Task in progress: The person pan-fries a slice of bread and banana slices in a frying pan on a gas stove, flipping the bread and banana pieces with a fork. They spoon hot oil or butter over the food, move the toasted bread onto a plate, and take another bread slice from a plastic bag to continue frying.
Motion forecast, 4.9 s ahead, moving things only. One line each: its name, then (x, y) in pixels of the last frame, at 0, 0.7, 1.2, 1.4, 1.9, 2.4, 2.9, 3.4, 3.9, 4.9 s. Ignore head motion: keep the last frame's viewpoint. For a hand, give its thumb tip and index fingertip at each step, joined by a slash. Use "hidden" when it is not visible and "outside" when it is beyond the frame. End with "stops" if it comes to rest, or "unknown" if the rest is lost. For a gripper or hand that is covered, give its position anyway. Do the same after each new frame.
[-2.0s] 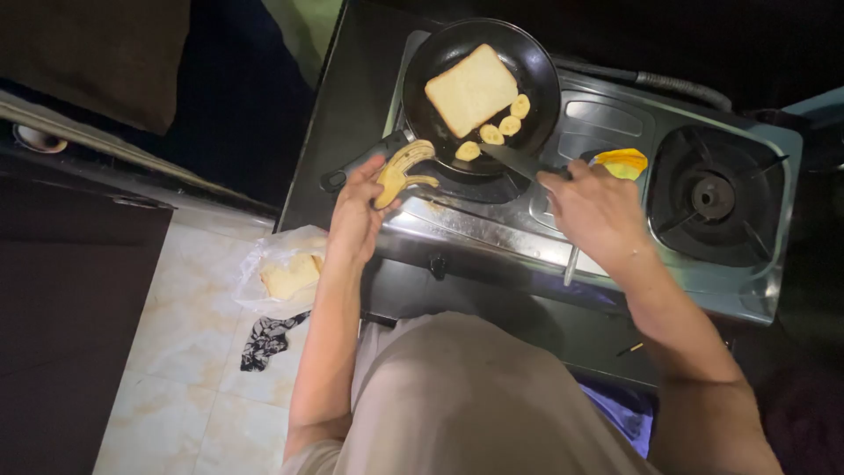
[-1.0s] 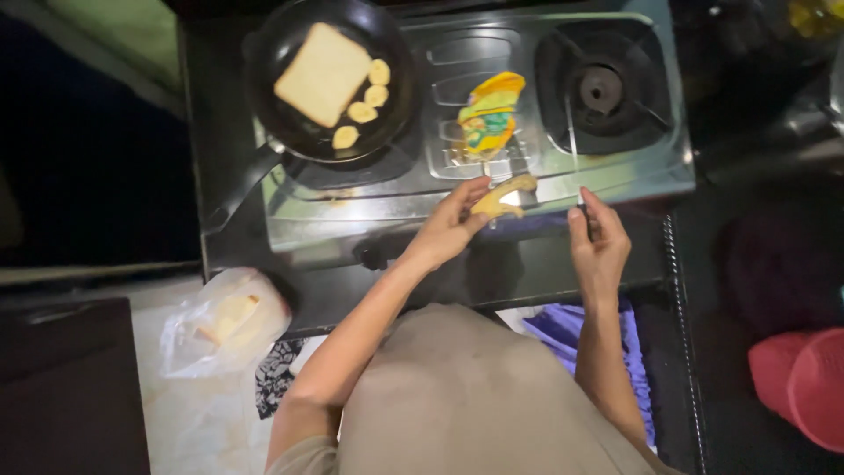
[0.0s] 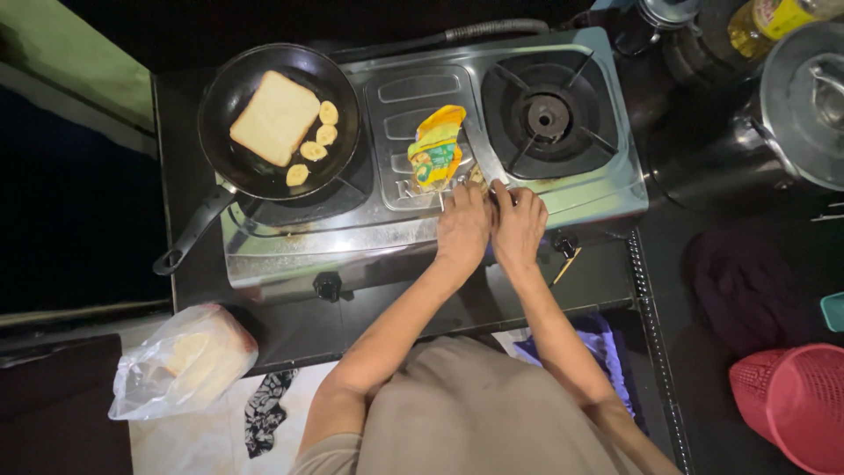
black-handled kitchen knife: (494, 185) (496, 161) stops
dark purple cloth: (741, 285) (741, 285) (741, 285) (741, 285) (741, 285) (741, 285) (817, 246) (822, 259) (786, 259) (786, 259)
left hand: (486, 206)/(474, 189) (530, 208)/(534, 190) (633, 287)/(652, 252) (684, 318)/(709, 290) (730, 335)/(753, 310) (718, 267)/(739, 241) (715, 255)/(743, 243) (749, 258)/(753, 254) outside outside
right hand: (489, 204)/(497, 180) (579, 205)/(581, 199) (681, 289)/(695, 275) (715, 325)/(730, 314) (749, 335)/(762, 326) (745, 278)/(781, 259) (741, 272)/(741, 265) (755, 269)/(756, 264) outside outside

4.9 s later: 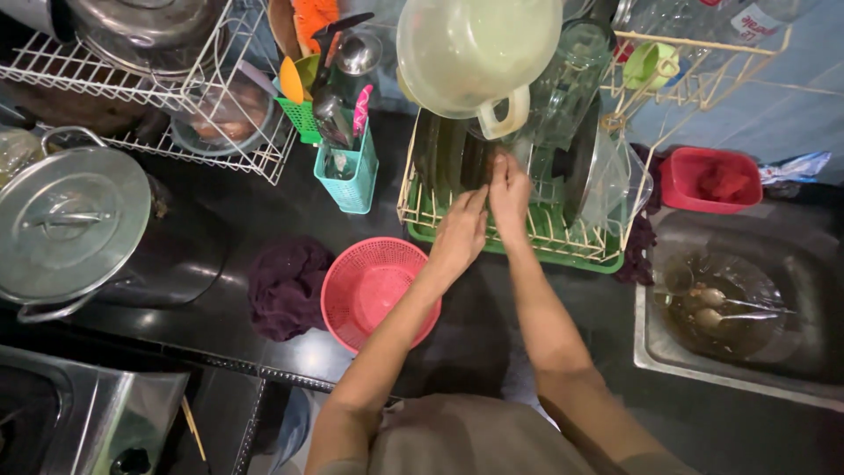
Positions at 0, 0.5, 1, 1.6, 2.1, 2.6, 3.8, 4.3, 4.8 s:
clear glass plate: (524, 165) (573, 162) (598, 157) (499, 219) (197, 318) outside outside stops
left hand: (484, 214)/(485, 184) (487, 222)/(486, 191) (497, 231)/(498, 198) (482, 257)/(464, 219) (189, 380)/(183, 340) outside (65, 355)/(58, 355) (244, 227)/(241, 233) (296, 180)/(289, 167)
right hand: (502, 156)/(496, 153) (555, 176)/(542, 168) (612, 183)/(599, 172) (551, 256)/(537, 246) (271, 371)/(242, 369) (76, 425)/(28, 441) (91, 340)/(63, 329) (259, 192)/(273, 195) (319, 136)/(321, 124)

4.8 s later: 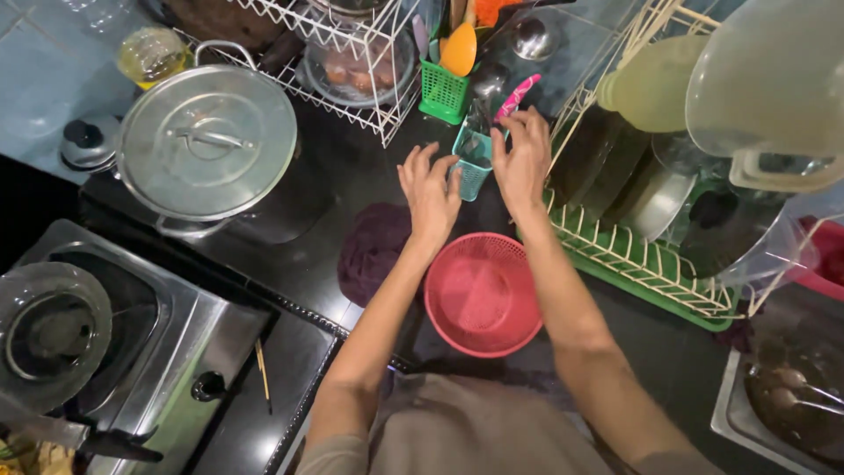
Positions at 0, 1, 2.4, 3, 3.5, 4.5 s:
metal fork: hidden hidden (184, 450) outside outside outside
left hand: (458, 173)/(454, 159) (462, 165)/(454, 145) (146, 460)/(157, 449) outside outside outside
right hand: (496, 134)/(503, 122) (488, 117)/(491, 110) (245, 433)/(234, 417) outside outside outside

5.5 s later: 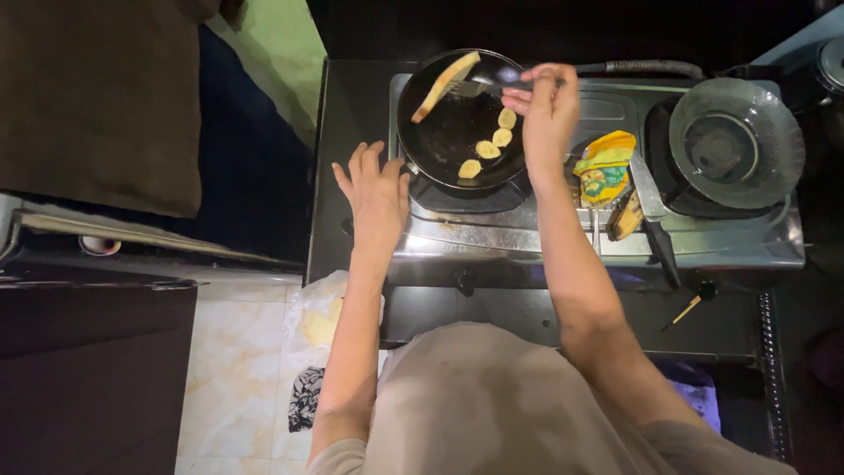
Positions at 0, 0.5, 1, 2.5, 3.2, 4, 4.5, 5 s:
metal fork: (498, 87) (478, 74) (485, 96) (535, 109) stops
slice of white bread: (444, 86) (430, 74) (449, 94) (441, 90) stops
banana slice: (487, 149) (487, 149) (487, 149) (487, 149) (491, 131) (472, 143) stops
right hand: (546, 70)/(537, 72) (495, 65)/(488, 66) (496, 97)/(492, 93) (571, 82)/(566, 85) (578, 79)/(572, 80) (565, 83)/(562, 87) stops

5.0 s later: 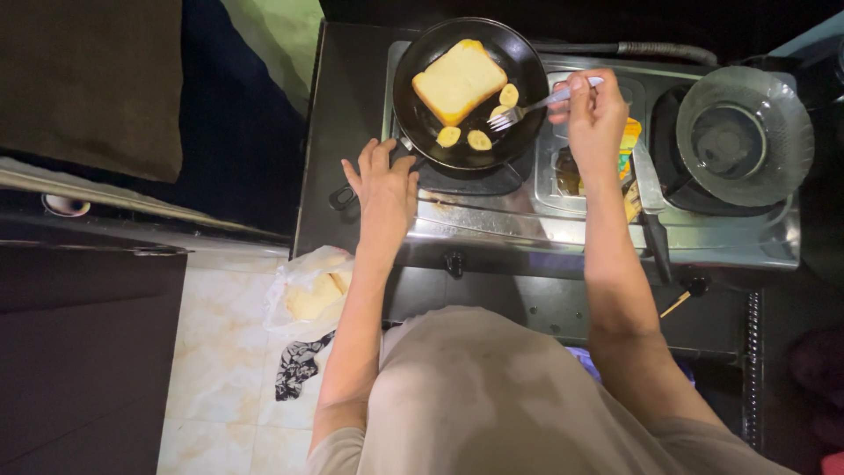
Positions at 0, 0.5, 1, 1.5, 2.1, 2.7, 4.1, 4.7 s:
metal fork: (543, 103) (536, 110) (519, 117) (551, 96) (539, 102) (526, 120) (552, 84) (522, 88)
banana slice: (479, 140) (458, 149) (470, 141) (463, 147) stops
banana slice: (500, 116) (500, 116) (500, 116) (500, 116) (479, 139) (480, 152) (479, 139) (479, 139)
banana slice: (509, 95) (509, 95) (509, 95) (509, 95) (509, 95) (509, 95) (509, 95) (464, 123)
right hand: (577, 79)/(573, 80) (582, 79)/(575, 84) (548, 90)/(543, 91) (576, 75)/(573, 77) (577, 72)/(572, 78) (562, 87)/(555, 91) (589, 58)/(584, 62) (558, 63)/(553, 67)

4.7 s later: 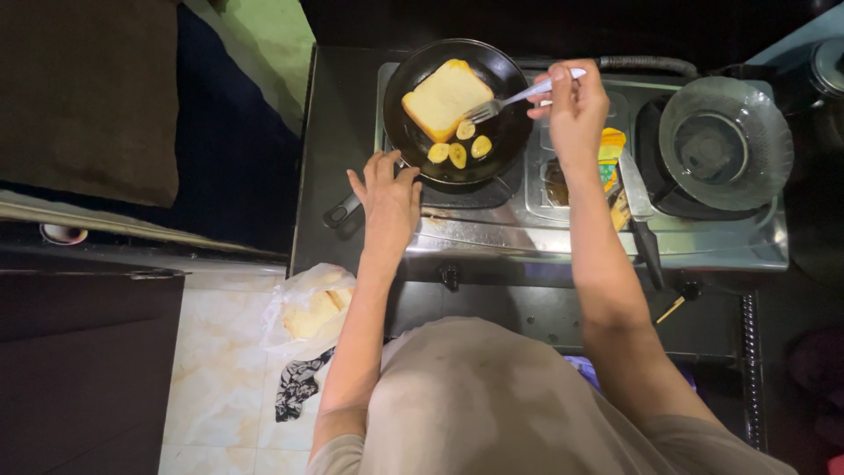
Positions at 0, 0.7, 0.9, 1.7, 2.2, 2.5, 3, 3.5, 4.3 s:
metal fork: (524, 94) (554, 86) (553, 86) (508, 106) (549, 90) (545, 98) (541, 89) (531, 96) (528, 113)
banana slice: (466, 129) (495, 120) (495, 120) (460, 134) (479, 126) (479, 126) (479, 126) (467, 130) (465, 146)
right hand: (559, 68)/(553, 72) (585, 60)/(580, 65) (587, 57)/(581, 63) (537, 77)/(534, 79) (582, 61)/(577, 66) (581, 62)/(575, 69) (575, 60)/(572, 62) (577, 62)/(571, 70) (569, 81)/(563, 85)

